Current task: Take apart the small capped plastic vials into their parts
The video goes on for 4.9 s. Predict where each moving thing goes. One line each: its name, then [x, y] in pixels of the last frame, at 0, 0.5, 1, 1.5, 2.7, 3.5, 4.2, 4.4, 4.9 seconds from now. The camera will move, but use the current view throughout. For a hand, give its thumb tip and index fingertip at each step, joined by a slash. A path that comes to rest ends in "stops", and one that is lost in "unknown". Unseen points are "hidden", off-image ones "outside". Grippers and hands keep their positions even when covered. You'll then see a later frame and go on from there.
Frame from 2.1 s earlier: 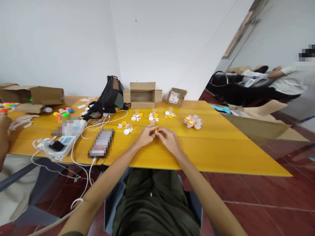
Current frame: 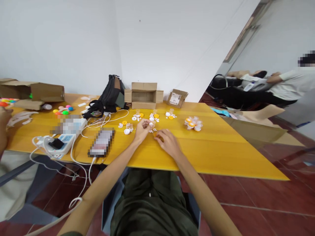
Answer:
small white plastic insert: [147, 123] [165, 117] [217, 124] [212, 129] [164, 130] [159, 133] stops
left hand: [154, 125]/[150, 125] [169, 118]/[164, 117] [228, 124]/[220, 122] [225, 129]/[212, 127] [166, 131]/[163, 130] [160, 134]/[162, 134] [158, 135]/[159, 137] [158, 135]/[158, 137] [157, 136]/[157, 138]
right hand: [155, 136]/[154, 138] [152, 138]/[150, 142] [136, 148]/[134, 161] [136, 145]/[136, 161] [160, 133]/[160, 134] [159, 133]/[160, 132] [159, 134]/[161, 134] stops

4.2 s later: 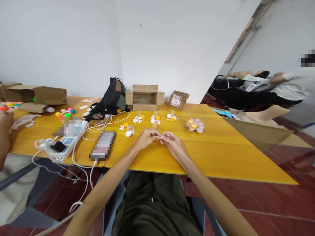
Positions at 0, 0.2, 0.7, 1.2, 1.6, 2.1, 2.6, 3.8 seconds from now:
round white plastic cap: [167, 134] [167, 134] [167, 134] [167, 134] [167, 134] [167, 134] hidden [161, 131]
left hand: [160, 137]/[161, 139] [159, 138]/[160, 140] [159, 138]/[158, 141] [154, 133]/[155, 134] [153, 132]/[156, 135] [151, 136]/[153, 138] [151, 136]/[154, 138] [149, 133]/[155, 125]
right hand: [161, 137]/[162, 136] [161, 137]/[162, 137] [161, 138]/[161, 138] [161, 138]/[162, 140] [161, 140]/[161, 142] [159, 140]/[157, 139] [156, 139]/[155, 141] [164, 134]/[163, 133]

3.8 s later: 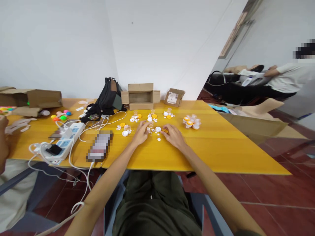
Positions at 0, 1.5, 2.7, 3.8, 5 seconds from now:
left hand: [147, 132]/[152, 124] [146, 135]/[153, 130] [149, 135]/[153, 131] [151, 133]/[153, 129] [159, 139]/[154, 123]
right hand: [161, 132]/[161, 131] [160, 132]/[157, 132] [160, 133]/[156, 134] [171, 129]/[168, 127] [175, 132]/[175, 127]

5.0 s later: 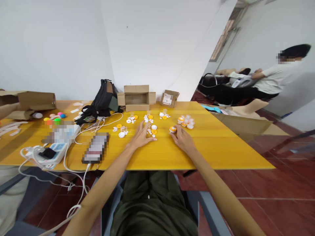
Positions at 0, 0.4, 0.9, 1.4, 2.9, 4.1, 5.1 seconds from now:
vial with orange and white cap: [173, 130] [173, 130] [173, 130] [174, 129] [173, 129] [164, 136] [164, 138]
left hand: [156, 140]/[151, 124] [158, 140]/[153, 125] [157, 137]/[154, 129] [156, 135]/[154, 130] [152, 134]/[152, 131] [162, 140]/[165, 136] [165, 144]/[165, 138]
right hand: [171, 132]/[171, 128] [170, 133]/[171, 128] [171, 133]/[172, 128] [172, 132]/[173, 127] [172, 133]/[171, 128] [163, 141]/[166, 136] [163, 140]/[165, 136]

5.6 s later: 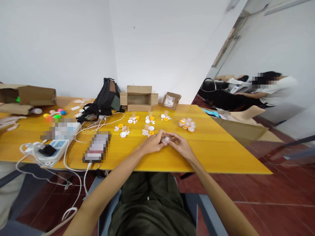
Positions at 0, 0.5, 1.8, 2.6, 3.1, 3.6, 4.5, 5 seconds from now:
clear plastic vial cup: [167, 139] [167, 139] [167, 138] [167, 138] [168, 137] [168, 130] [167, 129] [169, 127]
left hand: [166, 144]/[166, 138] [165, 144]/[166, 136] [165, 144]/[165, 136] [166, 144]/[165, 136] [166, 144]/[165, 135] [164, 147]/[166, 142] [164, 147]/[166, 144] [166, 145]/[166, 141]
right hand: [165, 140]/[164, 136] [165, 139]/[165, 135] [166, 139]/[165, 133] [164, 139]/[165, 131] [168, 136]/[169, 131] [167, 130]/[168, 126] [165, 131]/[165, 125] [169, 136]/[168, 136]

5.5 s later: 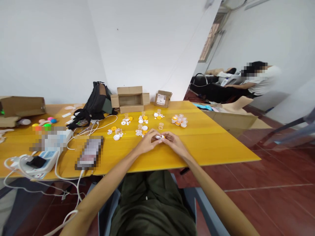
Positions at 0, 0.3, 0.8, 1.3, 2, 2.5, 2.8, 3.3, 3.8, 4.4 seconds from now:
vial with orange and white cap: [161, 138] [162, 137] [162, 138] [162, 139] [163, 139] [166, 135] [169, 136] [168, 136] [163, 140] [163, 140]
right hand: [160, 139]/[160, 136] [159, 140]/[159, 138] [159, 140]/[159, 138] [160, 139]/[160, 138] [161, 140]/[161, 140] [164, 137]/[163, 134] [166, 136]/[166, 135] [167, 136]/[167, 136] [162, 132]/[163, 128] [159, 128]/[161, 123]

